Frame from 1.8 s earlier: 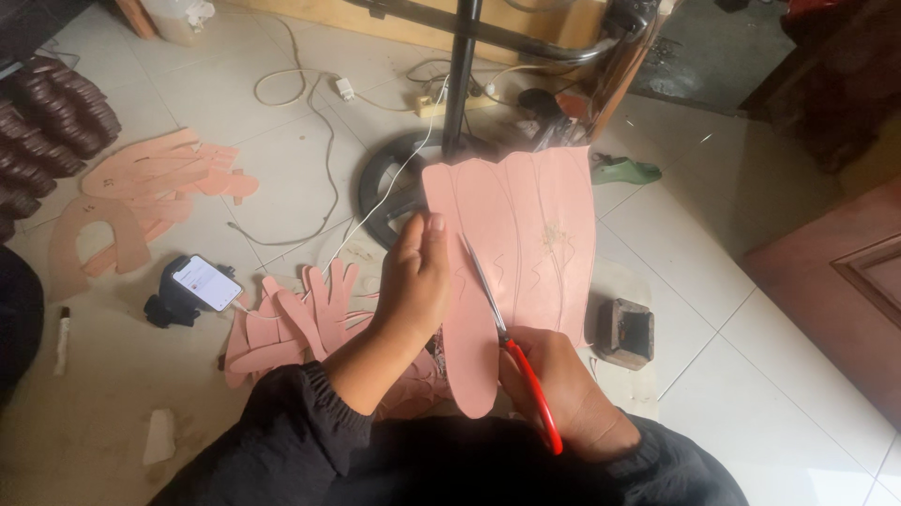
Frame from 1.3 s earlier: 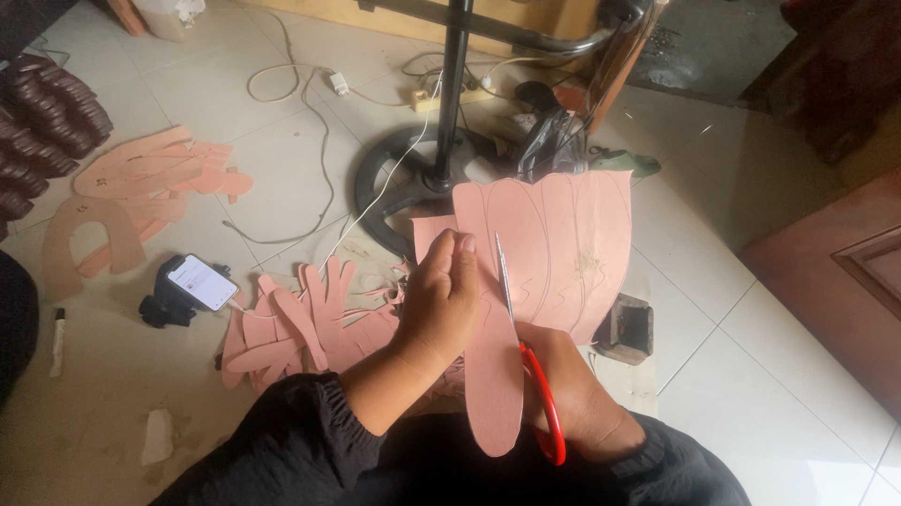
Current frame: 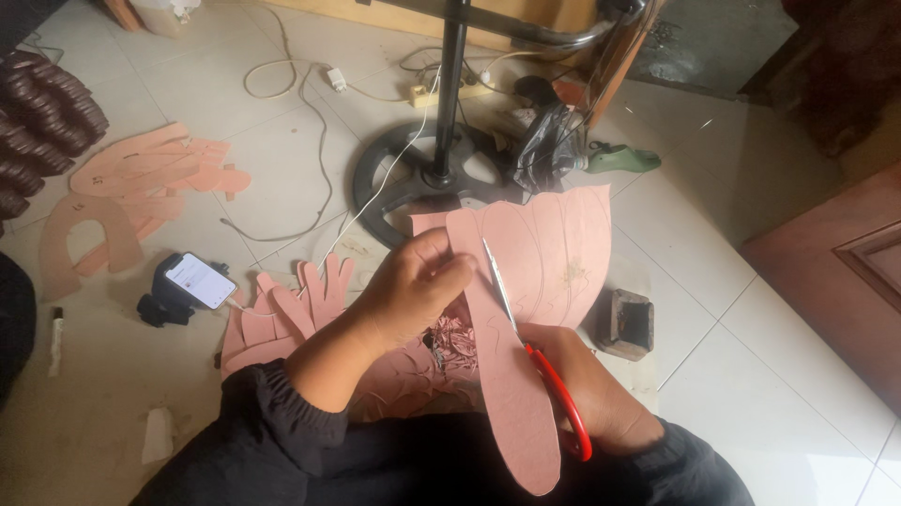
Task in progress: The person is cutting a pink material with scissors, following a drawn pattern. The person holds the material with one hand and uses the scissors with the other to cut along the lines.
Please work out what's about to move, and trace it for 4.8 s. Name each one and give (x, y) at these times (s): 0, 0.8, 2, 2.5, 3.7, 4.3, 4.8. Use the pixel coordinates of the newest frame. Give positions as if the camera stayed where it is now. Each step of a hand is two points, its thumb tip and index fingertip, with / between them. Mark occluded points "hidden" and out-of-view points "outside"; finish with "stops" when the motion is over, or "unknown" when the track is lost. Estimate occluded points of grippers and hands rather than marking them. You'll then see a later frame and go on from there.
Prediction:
red-handled scissors: (525, 344) (501, 337) (507, 345) (520, 336) (508, 341) (507, 339) (522, 337)
pink sheet with drawn patterns: (543, 257) (537, 257) (539, 269) (559, 269) (545, 274) (543, 275) (566, 280)
long pink strip with rounded end: (503, 365) (476, 358) (484, 367) (505, 381) (493, 380) (493, 377) (511, 396)
left hand: (471, 260)/(485, 263) (458, 232)/(455, 221) (460, 240)/(445, 201) (484, 259)/(474, 223) (461, 242)/(475, 266) (461, 244)/(475, 265) (489, 262)/(496, 287)
right hand: (508, 393)/(494, 358) (475, 369)/(461, 338) (476, 380)/(479, 365) (488, 390)/(491, 350) (478, 378)/(477, 361) (478, 375)/(487, 370) (483, 380)/(490, 355)

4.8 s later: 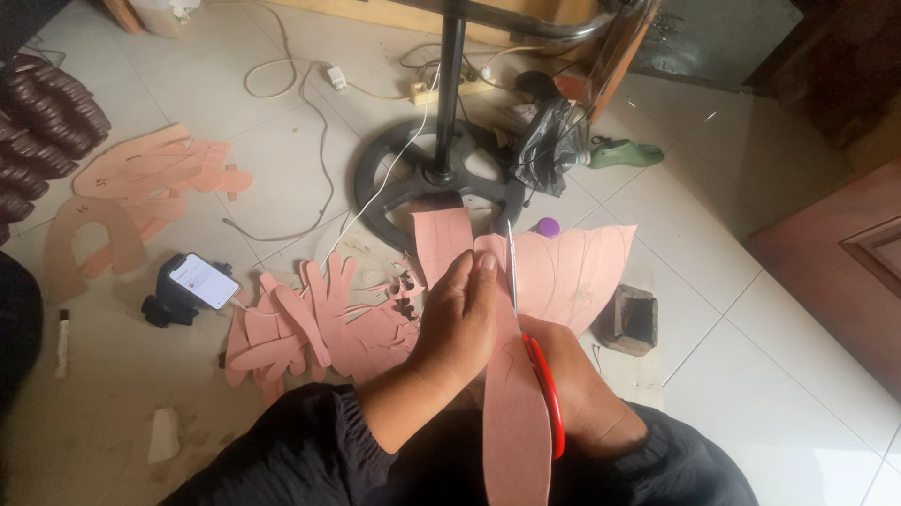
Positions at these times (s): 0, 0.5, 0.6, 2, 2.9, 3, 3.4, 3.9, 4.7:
pink sheet with drawn patterns: (567, 277) (561, 276) (564, 275) (584, 292) (580, 303) (575, 295) (580, 301) (529, 259) (491, 333)
long pink strip with rounded end: (514, 394) (517, 386) (515, 385) (504, 406) (478, 407) (478, 410) (467, 412) (427, 410) (410, 414)
left hand: (490, 259)/(497, 284) (484, 255)/(493, 275) (483, 256)/(494, 271) (500, 269)/(510, 279) (507, 286)/(510, 285) (506, 283)/(512, 286) (500, 283)/(506, 287) (491, 288)/(501, 299) (490, 296)/(498, 306)
right hand: (485, 378)/(492, 352) (491, 374)/(497, 352) (488, 371)/(496, 351) (500, 343)/(505, 329) (511, 346)/(511, 331) (514, 349)/(508, 336) (515, 349)/(519, 351) stops

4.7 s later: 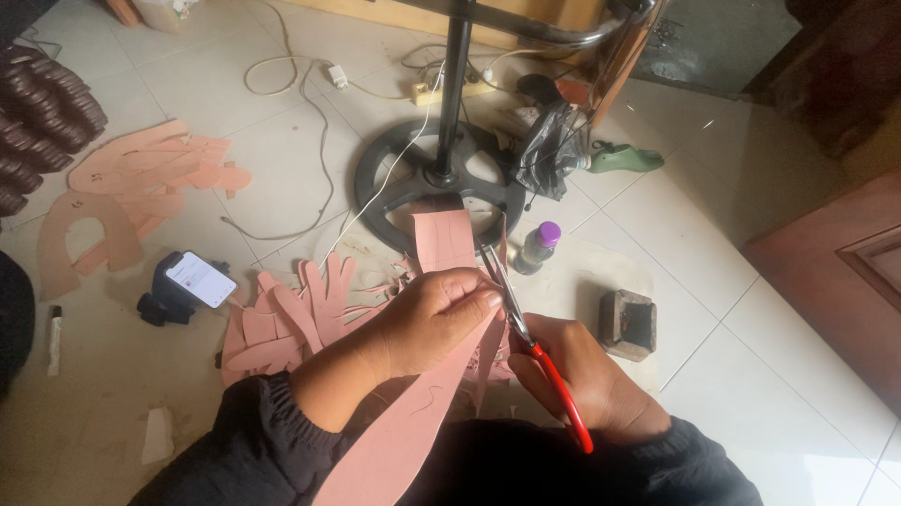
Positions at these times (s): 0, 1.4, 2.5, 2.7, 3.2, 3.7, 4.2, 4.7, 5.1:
red-handled scissors: (531, 343) (575, 304) (613, 352) (601, 340) (686, 254) (605, 256) (629, 266) (550, 312) (557, 308)
pink sheet with drawn patterns: (493, 337) (476, 287) (476, 270) (480, 276) (651, 247) (588, 274) (532, 197) (509, 160) (568, 187)
long pink strip with rounded end: (411, 419) (314, 336) hidden hidden hidden hidden hidden hidden hidden
left hand: (493, 301)/(501, 311) (328, 285)/(303, 265) (461, 322)/(427, 297) (471, 314)/(457, 312) (477, 201)/(504, 202) (453, 219)/(463, 165) (490, 283)/(506, 274) (457, 263)/(482, 260) (471, 282)/(496, 291)
right hand: (519, 361)/(522, 362) (559, 320)/(565, 323) (582, 363)/(600, 379) (576, 355)/(592, 370) (672, 223)/(629, 259) (558, 272)/(551, 280) (590, 260)/(577, 274) (510, 325)/(509, 317) (530, 324)/(520, 319)

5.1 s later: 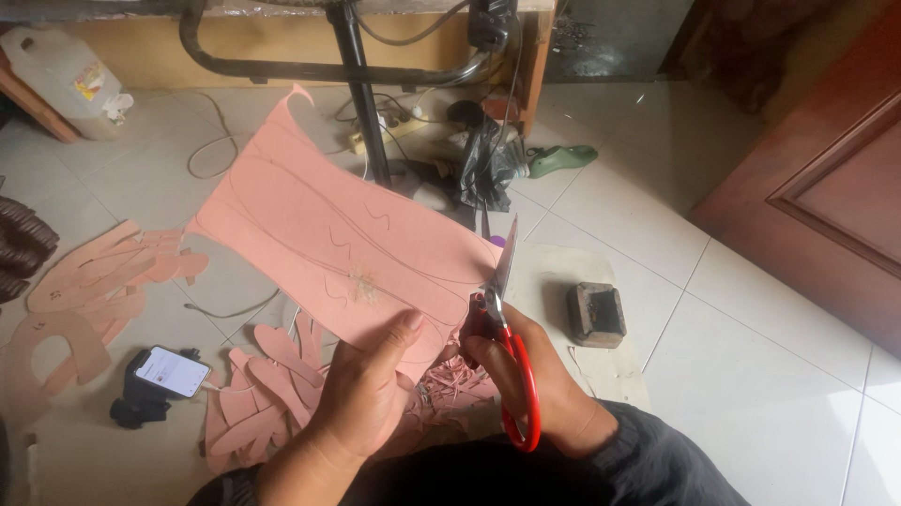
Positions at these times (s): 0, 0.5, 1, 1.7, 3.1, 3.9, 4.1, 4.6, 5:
red-handled scissors: (498, 320) (503, 320) (503, 319) (511, 321) (517, 328) (510, 336) (512, 332) (506, 338) (502, 344)
pink sheet with drawn patterns: (345, 246) (333, 265) (305, 268) (310, 246) (291, 229) (301, 243) (306, 241) (321, 247) (327, 254)
left hand: (407, 317)/(437, 319) (426, 325)/(452, 334) (417, 330)/(449, 322) (413, 329)/(439, 332) (399, 315)/(422, 305) (397, 328)/(420, 314) (397, 322)/(419, 307) (390, 327)/(413, 307) (394, 337)/(416, 324)
right hand: (475, 343)/(468, 339) (488, 341)/(479, 341) (484, 350)/(479, 341) (499, 348)/(503, 344) (506, 348)/(514, 349) (492, 355)/(501, 356) (502, 350)/(509, 357) (494, 358)/(505, 362) (487, 365)/(496, 365)

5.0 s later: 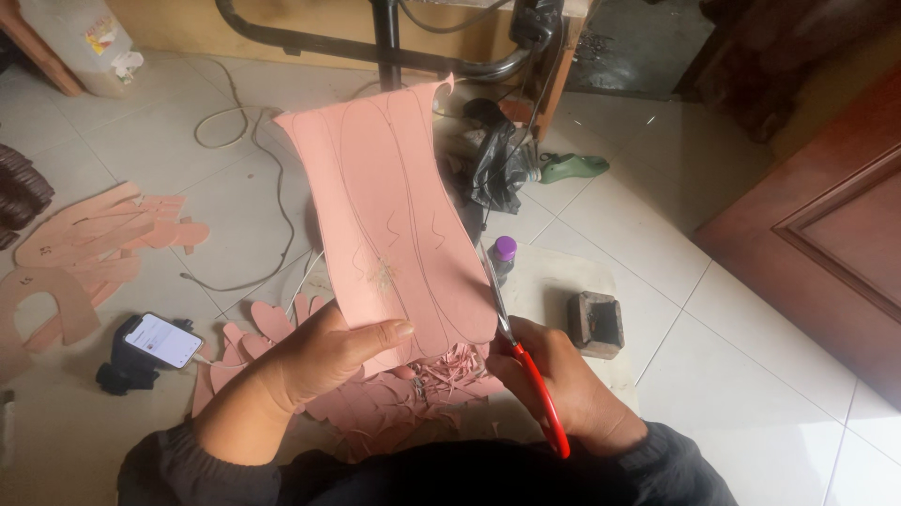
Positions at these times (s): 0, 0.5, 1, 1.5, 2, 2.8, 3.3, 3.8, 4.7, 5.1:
pink sheet with drawn patterns: (394, 229) (397, 233) (402, 239) (399, 236) (409, 248) (403, 268) (385, 255) (402, 272) (405, 282) (400, 283)
left hand: (406, 326)/(427, 315) (406, 328)/(427, 307) (409, 330)/(434, 310) (404, 332)/(428, 309) (416, 341)/(442, 323) (407, 293)/(409, 286) (395, 280)/(394, 281) (408, 295)/(401, 287) (401, 287)/(405, 288) (404, 286)/(402, 285)
right hand: (495, 363)/(502, 364) (493, 362)/(498, 367) (494, 366)/(500, 370) (500, 362)/(502, 370) (492, 354)/(499, 371) (487, 378)/(472, 346) (491, 392)/(498, 383) (480, 382)/(498, 382) (494, 396)/(470, 371) (482, 387)/(469, 362)

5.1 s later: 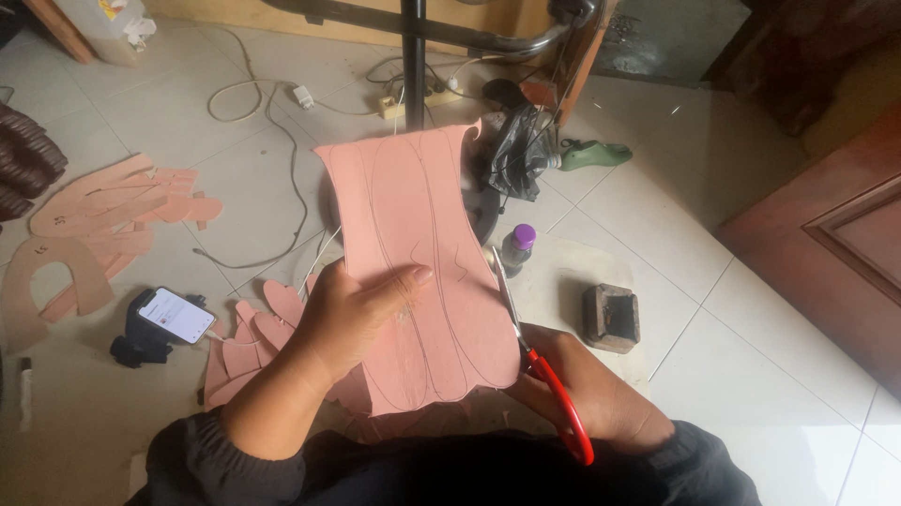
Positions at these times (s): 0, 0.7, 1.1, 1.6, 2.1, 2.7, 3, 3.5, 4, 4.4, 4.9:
red-handled scissors: (527, 349) (531, 345) (543, 327) (527, 349) (528, 346) (530, 347) (526, 347) (528, 345) stops
pink sheet with drawn patterns: (420, 270) (410, 260) (413, 258) (416, 267) (415, 271) (424, 281) (432, 295) (431, 293) (439, 301) (438, 302) (449, 311)
left hand: (425, 273)/(421, 272) (419, 272)/(418, 267) (421, 275)/(421, 272) (424, 280)/(420, 275) (423, 280)/(420, 279) (431, 291)/(430, 287) (438, 299)/(439, 297) (436, 298)/(438, 298) (446, 311)/(445, 308) (445, 308)/(450, 306) (453, 315)/(457, 313)
right hand: (501, 380)/(486, 353) (522, 369)/(518, 367) (529, 364)/(524, 367) (519, 381)/(532, 392) (525, 375)/(534, 392) (518, 370)/(531, 390) (497, 377)/(489, 351) (523, 379)/(516, 378) (528, 380)/(511, 364) (489, 398)/(492, 355) (493, 380)/(497, 362)

